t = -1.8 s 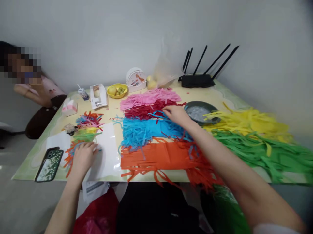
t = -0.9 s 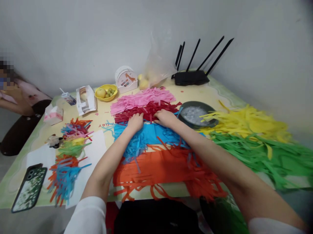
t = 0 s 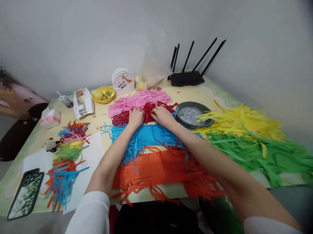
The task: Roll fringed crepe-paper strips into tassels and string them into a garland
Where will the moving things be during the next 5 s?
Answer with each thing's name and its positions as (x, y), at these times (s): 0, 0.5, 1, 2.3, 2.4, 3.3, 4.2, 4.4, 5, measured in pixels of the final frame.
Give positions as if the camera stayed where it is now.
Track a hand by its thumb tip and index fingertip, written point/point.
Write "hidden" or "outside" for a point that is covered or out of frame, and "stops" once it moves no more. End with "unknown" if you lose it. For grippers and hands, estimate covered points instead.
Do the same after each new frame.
dark red fringed crepe-paper strip: (147, 113) (144, 112) (124, 107) (116, 182) (118, 182) (134, 180) (135, 194) (137, 191) (143, 207)
left hand: (143, 115)/(143, 116) (137, 107)/(138, 105) (87, 94)/(88, 95) (100, 194)/(100, 194) (102, 194)/(102, 194) (124, 199)/(127, 196) (124, 218)/(121, 216) (121, 207)/(117, 207) (108, 219)/(119, 218)

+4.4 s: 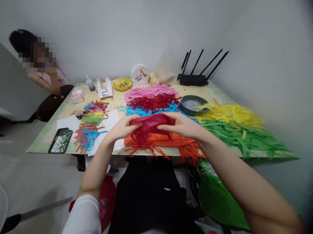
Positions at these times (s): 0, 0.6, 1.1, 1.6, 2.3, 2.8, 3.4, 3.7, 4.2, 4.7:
dark red fringed crepe-paper strip: (151, 125) (154, 130) (156, 131) (153, 133) (158, 131) (151, 132) (154, 133) stops
left hand: (143, 125)/(139, 128) (136, 128)/(142, 128) (151, 133)/(144, 135) (151, 133)/(144, 135) (143, 132)/(134, 133) (142, 129)/(142, 129) (144, 133)/(137, 137) (144, 134)/(142, 133) (142, 132)/(144, 131) (143, 135)/(135, 138)
right hand: (157, 126)/(155, 124) (170, 129)/(167, 128) (172, 130)/(164, 136) (158, 130)/(158, 133) (175, 118)/(172, 112) (163, 130)/(160, 129) (164, 134)/(164, 140) (162, 133)/(159, 130) (164, 133)/(159, 132) (164, 136)/(163, 140)

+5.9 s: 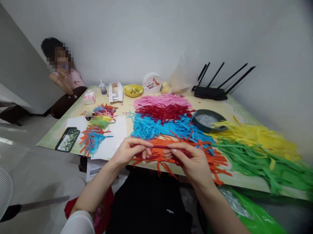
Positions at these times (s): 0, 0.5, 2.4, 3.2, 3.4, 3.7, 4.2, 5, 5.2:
dark red fringed crepe-paper strip: (158, 147) (156, 152) (162, 160) (157, 137) (152, 144) (151, 151) (153, 153) (152, 153) (150, 153)
left hand: (149, 148)/(153, 147) (147, 152)/(150, 155) (162, 144)/(161, 147) (159, 130)/(160, 132) (156, 134)/(157, 135) (152, 137)/(153, 139) (154, 141)/(154, 140) (152, 143)/(150, 144) (154, 146)/(151, 143)
right hand: (171, 149)/(167, 146) (175, 157)/(169, 159) (203, 102)/(203, 101) (171, 128)/(168, 130) (162, 136)/(160, 137) (157, 138)/(156, 138) (156, 139)/(156, 138) (154, 142)/(155, 142) (152, 142)/(152, 144)

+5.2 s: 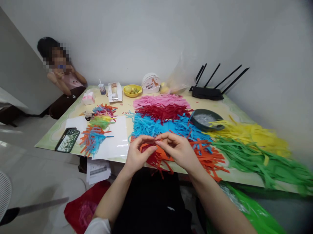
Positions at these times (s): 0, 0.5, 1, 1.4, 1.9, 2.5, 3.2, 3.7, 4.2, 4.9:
dark red fringed crepe-paper strip: (152, 152) (139, 158) (77, 147) (78, 144) (86, 140) stops
pink fringed crepe-paper strip: (161, 101) (161, 101) (161, 101) (161, 101) (161, 101) (162, 97) (162, 96) (160, 91) (153, 76) (160, 128)
left hand: (157, 145)/(154, 142) (137, 149)/(135, 151) (98, 142)/(100, 141) (109, 130)/(108, 130) (155, 97)/(156, 98) (159, 98)/(158, 99) (157, 91)/(157, 92) (151, 81)/(152, 81) (139, 58)/(141, 58) (157, 122)/(157, 117)
right hand: (155, 141)/(155, 142) (139, 141)/(140, 144) (139, 145)/(137, 148) (165, 104)/(164, 105) (159, 102)/(160, 100) (162, 99)/(162, 98) (155, 104)/(156, 101) (157, 99)/(158, 97) (161, 94)/(162, 94) (163, 118)/(162, 119)

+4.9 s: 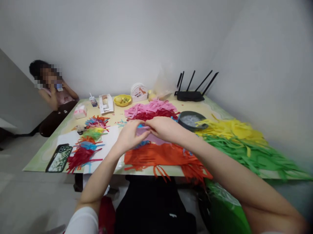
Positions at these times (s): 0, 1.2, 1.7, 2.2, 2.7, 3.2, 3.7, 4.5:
pink fringed crepe-paper strip: (149, 136) (165, 154) (159, 154) (165, 152) (157, 152) (167, 154) (157, 154) (157, 154)
left hand: (145, 131)/(144, 126) (147, 148)/(155, 143) (133, 157)/(143, 163) (136, 153)/(149, 157) (131, 164)/(144, 150) (155, 155)/(141, 157) (146, 152)/(148, 152) (147, 154)/(144, 150)
right hand: (150, 127)/(150, 127) (185, 152)/(172, 145) (187, 157)/(176, 164) (193, 153)/(183, 165) (192, 155)/(180, 166) (182, 164)/(164, 144) (169, 155)/(165, 155) (169, 156)/(168, 156)

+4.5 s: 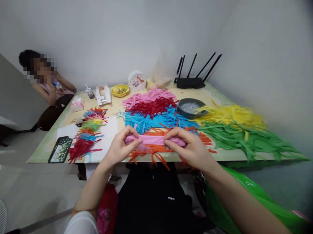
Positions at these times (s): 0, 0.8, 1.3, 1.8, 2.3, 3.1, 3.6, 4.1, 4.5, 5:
pink fringed crepe-paper strip: (153, 140) (152, 139) (152, 140) (153, 142) (152, 146) (151, 144) (155, 130) (174, 163) (159, 151) (145, 143)
left hand: (142, 140)/(139, 137) (140, 140)/(145, 141) (144, 142)/(143, 139) (143, 142)/(147, 140) (144, 148)/(150, 146) (147, 144)/(152, 142) (147, 130)/(149, 129) (174, 164)/(179, 172) (155, 141)/(156, 144) (145, 135)/(146, 135)
right hand: (164, 141)/(164, 141) (166, 141)/(159, 142) (163, 141)/(158, 138) (163, 142)/(157, 140) (164, 151)/(154, 153) (153, 148)/(150, 148) (159, 131)/(155, 130) (182, 96)/(181, 95) (178, 101)/(178, 103) (147, 134)/(149, 134)

